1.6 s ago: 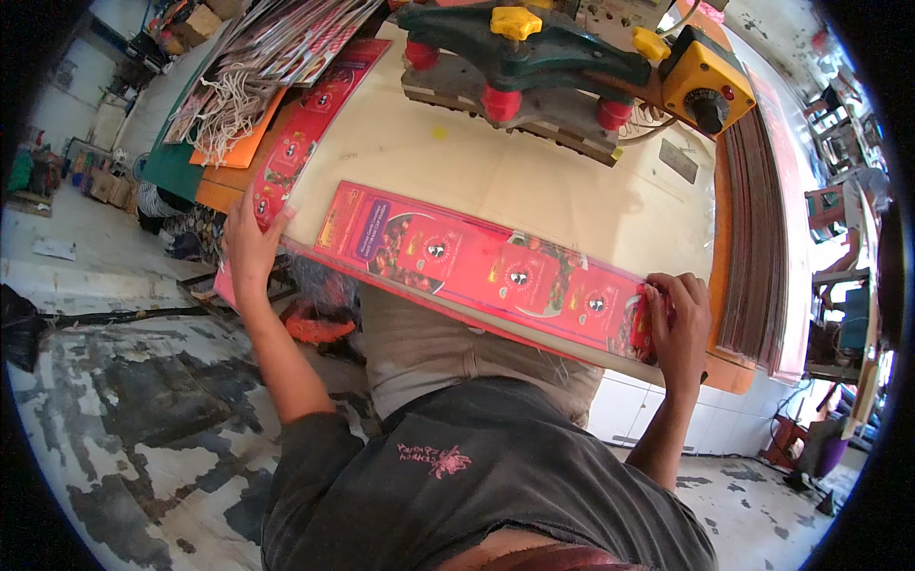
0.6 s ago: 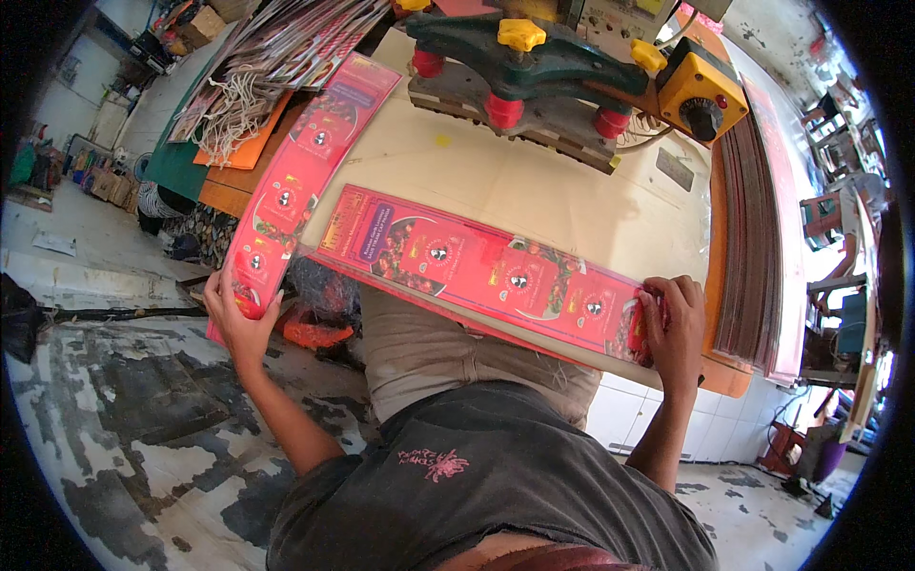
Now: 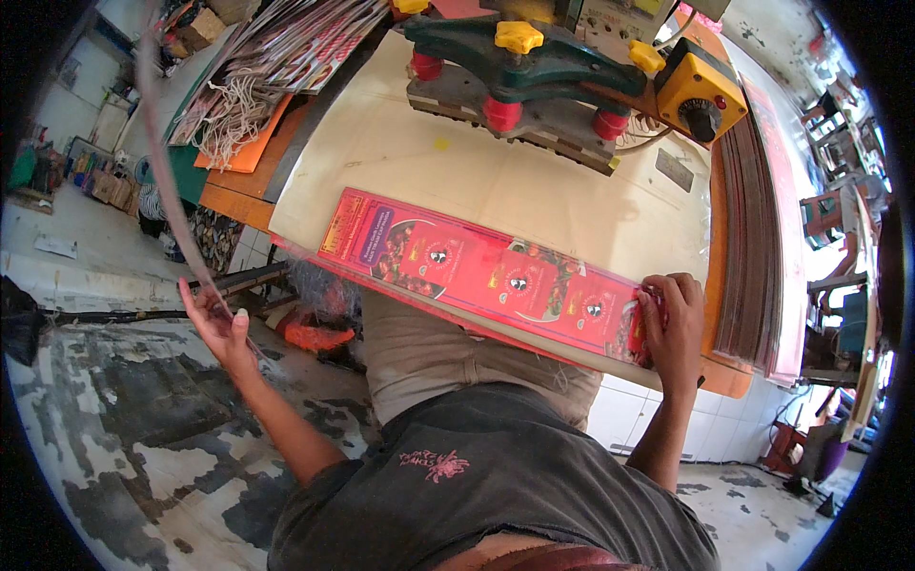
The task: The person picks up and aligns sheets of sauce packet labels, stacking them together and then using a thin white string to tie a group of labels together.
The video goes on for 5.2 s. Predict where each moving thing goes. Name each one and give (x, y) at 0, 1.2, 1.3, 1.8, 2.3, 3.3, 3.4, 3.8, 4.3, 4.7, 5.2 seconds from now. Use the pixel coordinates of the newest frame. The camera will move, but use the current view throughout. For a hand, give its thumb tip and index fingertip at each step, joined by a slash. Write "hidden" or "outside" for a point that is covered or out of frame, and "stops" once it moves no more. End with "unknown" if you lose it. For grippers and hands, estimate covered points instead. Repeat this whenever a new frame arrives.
red sauce label strip: (163, 178) (294, 216) (321, 226) (420, 250) (418, 252) (479, 276) (488, 287) (502, 297) (513, 284) (519, 284) (528, 294)
stack of red sauce label strips: (490, 273) (490, 273) (490, 273) (490, 273) (490, 273) (490, 273) (490, 273) (490, 273) (513, 281) (524, 282) (539, 292)
left hand: (243, 310)/(189, 283) (306, 244)/(304, 219) (334, 253)/(329, 225) (437, 286)/(446, 267) (441, 292)/(455, 267) (276, 252)/(272, 234) (278, 250)/(272, 234) (303, 243)/(300, 236) (336, 231)/(325, 221) (337, 228)/(321, 218) (328, 237)/(321, 227)
right hand: (651, 296)/(657, 286) (600, 318)/(602, 302) (567, 339)/(554, 316) (531, 380)/(515, 396) (537, 394)/(513, 401) (689, 343)/(678, 341) (682, 351)/(677, 349) (684, 363)/(684, 356) (689, 350)/(694, 357) (689, 346)/(691, 348) (694, 336)/(690, 339)

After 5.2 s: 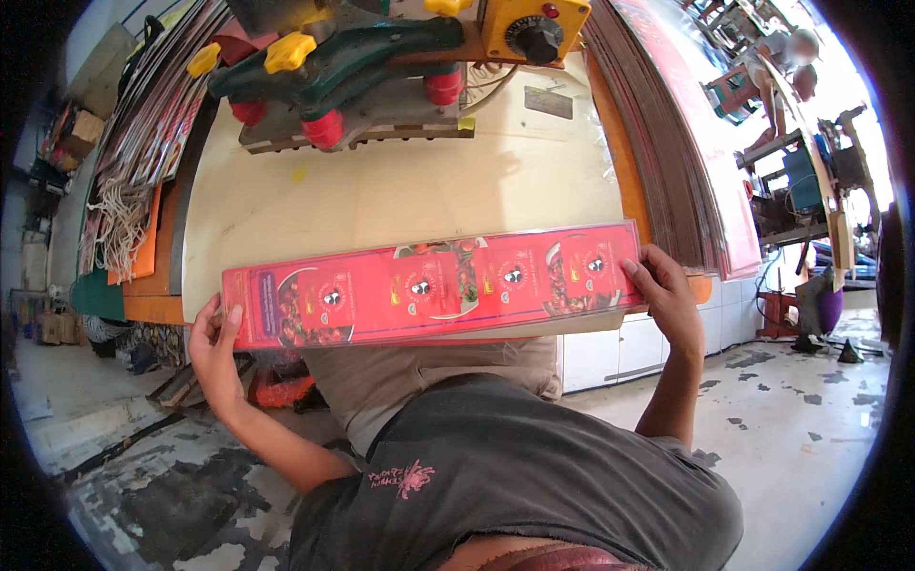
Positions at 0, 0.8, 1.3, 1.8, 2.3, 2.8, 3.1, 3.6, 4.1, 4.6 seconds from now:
stack of red sauce label strips: (432, 290) (430, 235) (441, 234) (376, 252) (324, 267) (320, 273) (325, 264) (336, 255) (341, 250) (346, 245)
left hand: (235, 307)/(228, 299) (170, 311)/(182, 291) (164, 307)/(193, 289) (178, 299)/(193, 283) (187, 291)/(211, 278) (191, 284)/(213, 282) (193, 279)/(216, 279) (190, 274)/(216, 280) (192, 266)/(215, 271) (193, 268)/(217, 275)
right hand: (631, 262)/(628, 266) (600, 218)/(601, 200) (584, 224)/(585, 207) (589, 221)/(597, 203) (602, 212)/(604, 203) (610, 210)/(603, 198) (618, 204)/(610, 196) (627, 195)/(620, 178) (640, 183)/(631, 169) (645, 185)/(634, 170)

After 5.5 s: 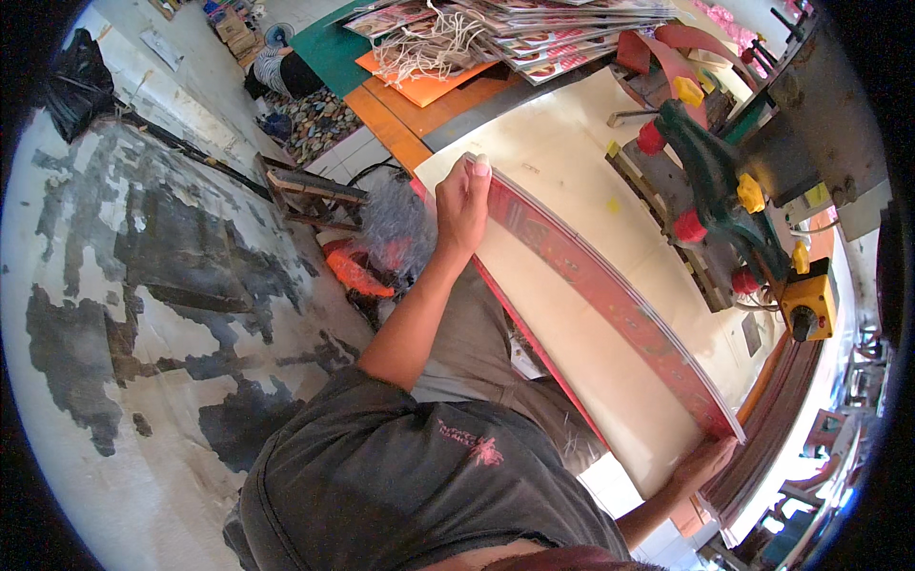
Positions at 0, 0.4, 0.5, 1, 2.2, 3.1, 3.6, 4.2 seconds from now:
stack of red sauce label strips: (618, 297) (620, 299) (619, 299) (613, 300) (610, 307) (613, 301) (606, 313) (612, 369)
left hand: (485, 159)/(486, 181) (483, 157)/(484, 176) (481, 157)/(484, 174) (480, 161)/(484, 178) (471, 162)/(478, 181) (475, 162)/(482, 182) (457, 159)/(474, 171) (424, 153)/(453, 175)
right hand: (735, 442)/(728, 420) (733, 435)/(727, 417) (733, 435)/(728, 419) (741, 452)/(732, 424) (742, 461)/(729, 428) (727, 444)/(725, 423) (713, 449)/(714, 433) (712, 506)/(714, 482)

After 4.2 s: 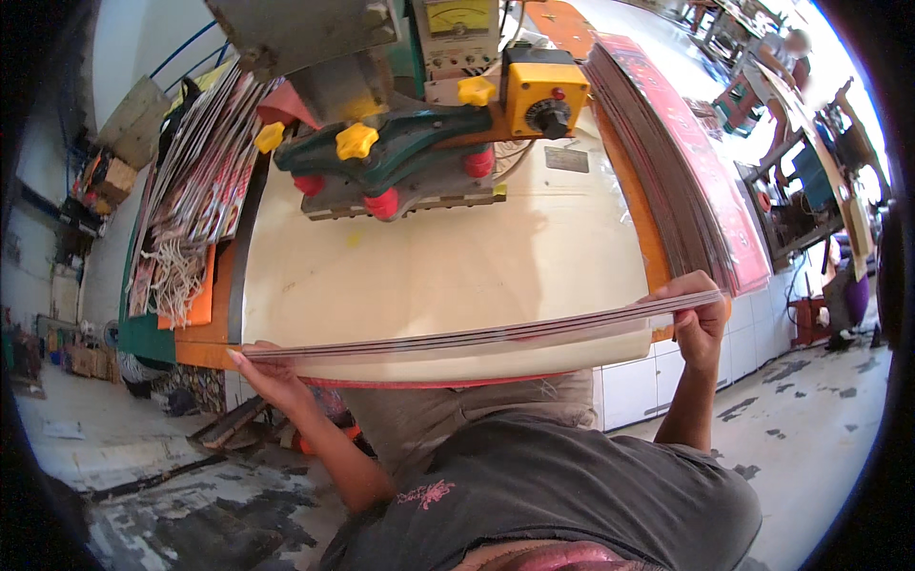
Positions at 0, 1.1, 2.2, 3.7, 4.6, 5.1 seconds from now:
stack of red sauce label strips: (479, 338) (761, 144) (708, 144) (699, 153) stops
left hand: (232, 359)/(259, 350) (358, 332)/(364, 331) (359, 323)/(360, 332) (382, 321)/(381, 326) stops
right hand: (687, 317)/(672, 293) (822, 270)/(811, 261) (799, 258)/(785, 246) (709, 141)/(747, 92) (643, 92)/(674, 78) (641, 93)/(680, 71)

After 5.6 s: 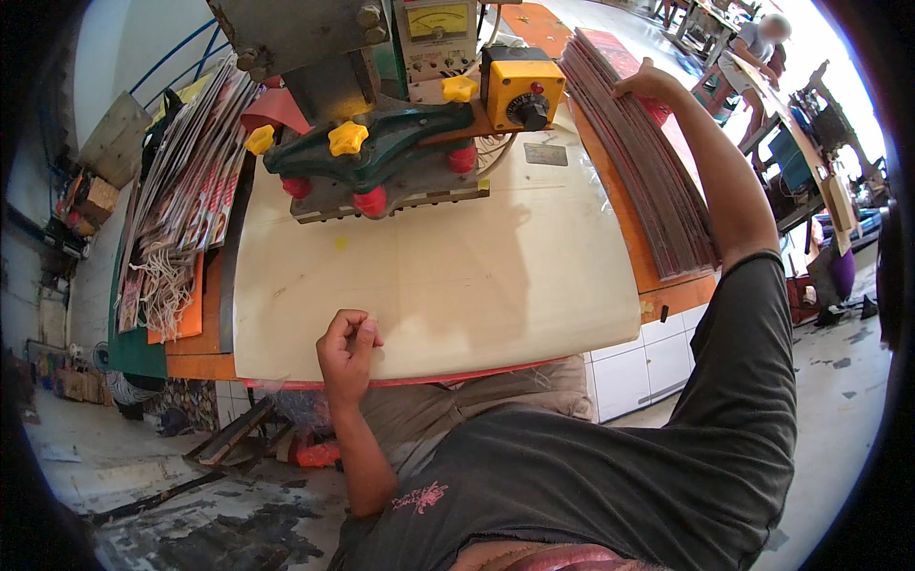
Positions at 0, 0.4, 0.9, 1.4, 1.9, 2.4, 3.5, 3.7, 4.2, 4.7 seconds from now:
bundle of red-and-white checkered label strips: hidden hidden hidden hidden hidden hidden (185, 134) (185, 134) (194, 124) (207, 126)
left hand: (372, 319)/(372, 326) (370, 320)/(370, 328) (374, 319)/(375, 326) (375, 318)/(376, 322) (352, 321)/(347, 297) (369, 338)/(373, 325) (164, 159)/(188, 145) (166, 159)/(189, 142) (186, 157)/(202, 143) (207, 175)/(224, 161)
right hand: (619, 93)/(650, 67) (607, 84)/(646, 55) (620, 114)/(621, 96) (534, 320)/(540, 303) (357, 348)/(352, 339) (357, 359)/(346, 347) (340, 345)/(346, 332) stops

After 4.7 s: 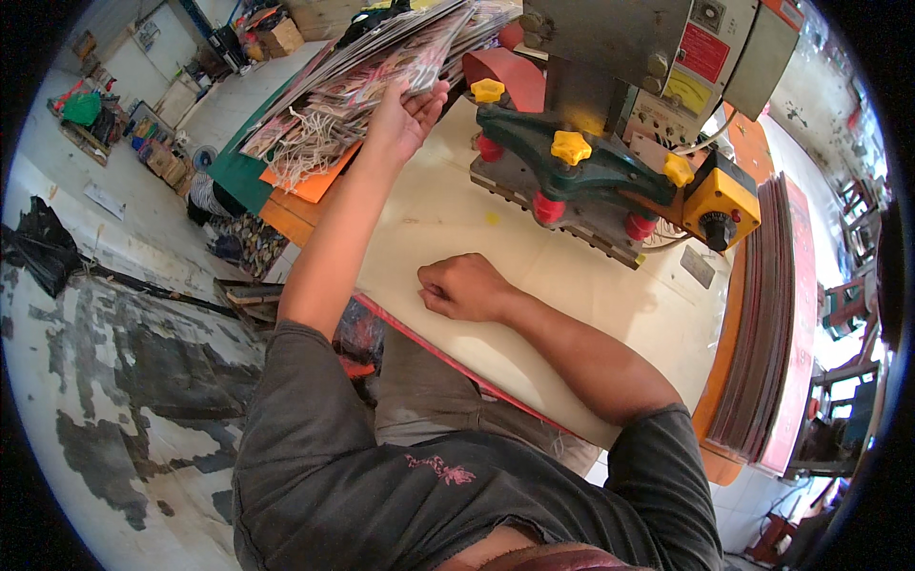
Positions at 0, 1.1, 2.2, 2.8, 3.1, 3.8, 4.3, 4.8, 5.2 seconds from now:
bundle of red-and-white checkered label strips: (433, 43) (418, 36) (430, 37) (408, 38) (385, 39) (427, 33) (401, 27) (315, 81) (315, 147)
left hand: (409, 83)/(431, 81) (394, 50)/(399, 43) (426, 58)/(428, 52) (393, 53)/(394, 48) (357, 63)/(371, 45) (411, 47)/(411, 41) (395, 33)/(397, 18) (323, 146)/(319, 135) (321, 265)/(314, 242)

